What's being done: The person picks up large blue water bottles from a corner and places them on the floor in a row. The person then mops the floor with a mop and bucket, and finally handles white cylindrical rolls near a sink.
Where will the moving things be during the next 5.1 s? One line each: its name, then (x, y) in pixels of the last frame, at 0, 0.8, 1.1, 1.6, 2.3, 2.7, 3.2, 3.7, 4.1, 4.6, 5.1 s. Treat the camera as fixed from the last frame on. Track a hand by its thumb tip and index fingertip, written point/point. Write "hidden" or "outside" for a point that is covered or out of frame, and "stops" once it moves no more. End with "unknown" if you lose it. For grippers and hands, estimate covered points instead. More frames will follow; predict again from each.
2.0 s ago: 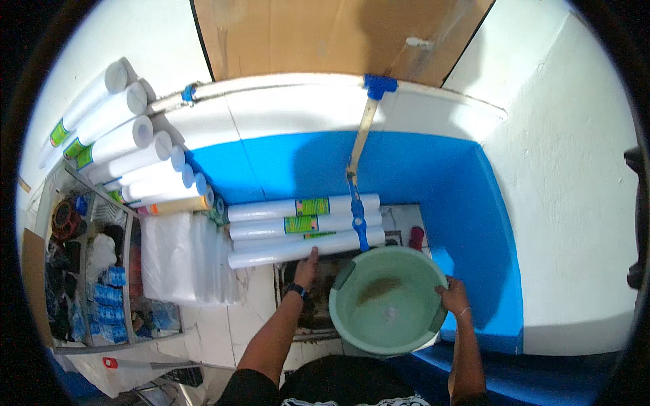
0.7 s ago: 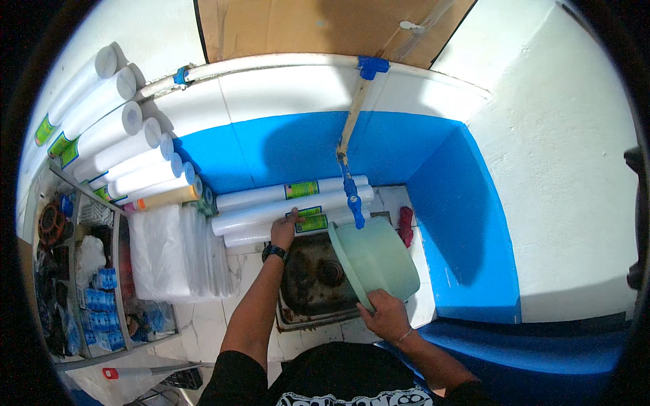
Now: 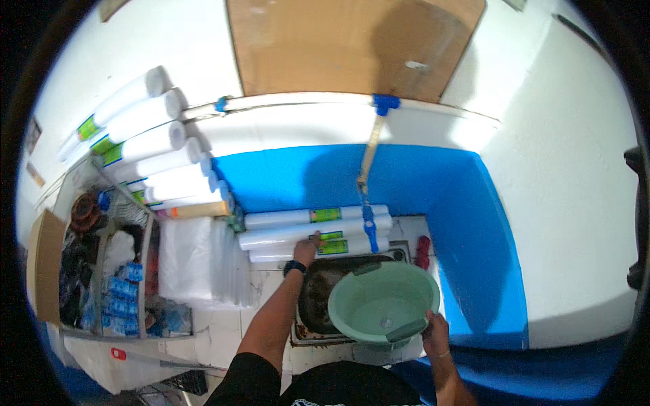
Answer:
green plastic basin: (384, 303) (354, 299) stops
white roll with green label: (315, 231) (313, 249) (311, 248) (308, 260) (313, 248) (314, 248) (315, 249) (315, 253) (315, 249) stops
left hand: (317, 240)/(318, 233) (323, 251)/(318, 254) (317, 255)/(315, 255) (311, 257)/(312, 265) (295, 241)/(312, 251) (294, 251)/(288, 258) (269, 252)/(239, 258) (270, 252)/(254, 265) (269, 248)/(258, 254) (270, 243)/(266, 245) (267, 248)/(265, 250)
right hand: (428, 312)/(423, 307) (394, 312)/(399, 313) (396, 305)/(400, 305) (398, 293)/(403, 289) (393, 286)/(404, 270) (376, 245)/(391, 236) (379, 240)/(393, 233) (375, 244)/(394, 235) (385, 239)/(396, 235) (378, 240)/(390, 229) (378, 242)/(390, 233)

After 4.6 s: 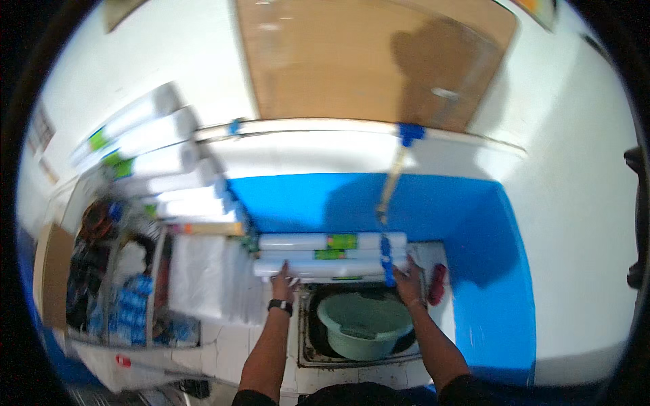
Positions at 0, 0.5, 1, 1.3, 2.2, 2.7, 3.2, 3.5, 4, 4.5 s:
white roll with green label: (331, 268) (331, 270) (252, 263) (231, 278) (226, 278) (220, 276) (221, 273) (217, 277) (221, 256) (220, 274)
white roll with green label: (335, 279) (335, 279) (335, 279) (335, 279) (335, 279) (335, 279) (334, 279) (346, 279) (315, 273) (226, 262)
white roll with green label: (333, 242) (333, 242) (333, 242) (333, 242) (343, 248) (384, 245) (384, 250) stops
white roll with green label: (331, 255) (331, 255) (331, 255) (331, 255) (339, 260) (372, 258) (375, 267) stops
left hand: (284, 263)/(280, 264) (281, 268)/(279, 270) (231, 271)/(215, 255) (229, 290)/(201, 271) (237, 286)/(212, 267) (225, 279)/(203, 262) (226, 275)/(204, 261) (225, 279)/(200, 263) (230, 262)/(208, 240) (229, 243)/(199, 198)
right hand: (394, 267)/(408, 256) (394, 269)/(407, 260) (376, 281)/(384, 256) (358, 269)/(360, 239) (380, 269)/(381, 241) (415, 256)/(418, 233) (345, 285)/(336, 270) (357, 285)/(351, 264) (350, 294)/(357, 269) (268, 273)/(277, 248)

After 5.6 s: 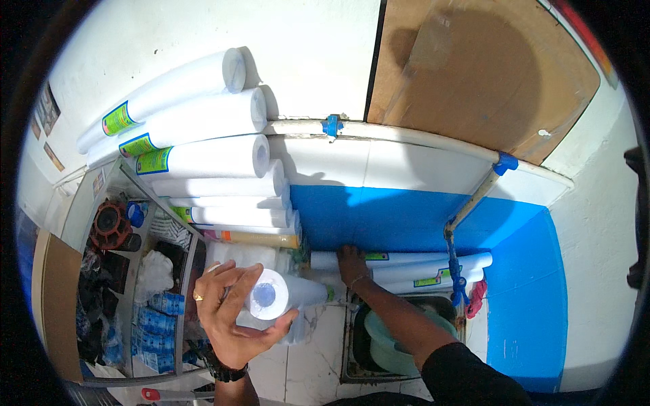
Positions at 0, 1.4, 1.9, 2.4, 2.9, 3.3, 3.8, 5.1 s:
white roll with green label: (272, 325) (266, 335) (266, 369) (261, 366) (257, 361) stops
white roll with green label: (295, 291) (276, 364) (275, 392) (272, 386) (268, 364) (266, 362) (271, 362) (273, 364)
white roll with green label: (374, 259) (518, 283) (427, 380) (313, 223) (317, 221) (308, 216) (313, 218) (315, 218)
left hand: (292, 311)/(256, 270) (288, 310)/(263, 280) (286, 353)/(262, 330) (287, 354)/(260, 331) (285, 355)/(257, 330) (284, 353)/(255, 328) (286, 352)/(257, 325) (290, 347)/(249, 315)
right hand: (345, 265)/(342, 249) (516, 285)/(533, 242) (409, 266)/(365, 282) (331, 234)/(314, 239) (317, 246)/(334, 229) (309, 247)/(327, 231) (310, 251)/(329, 228) (313, 254)/(333, 228)

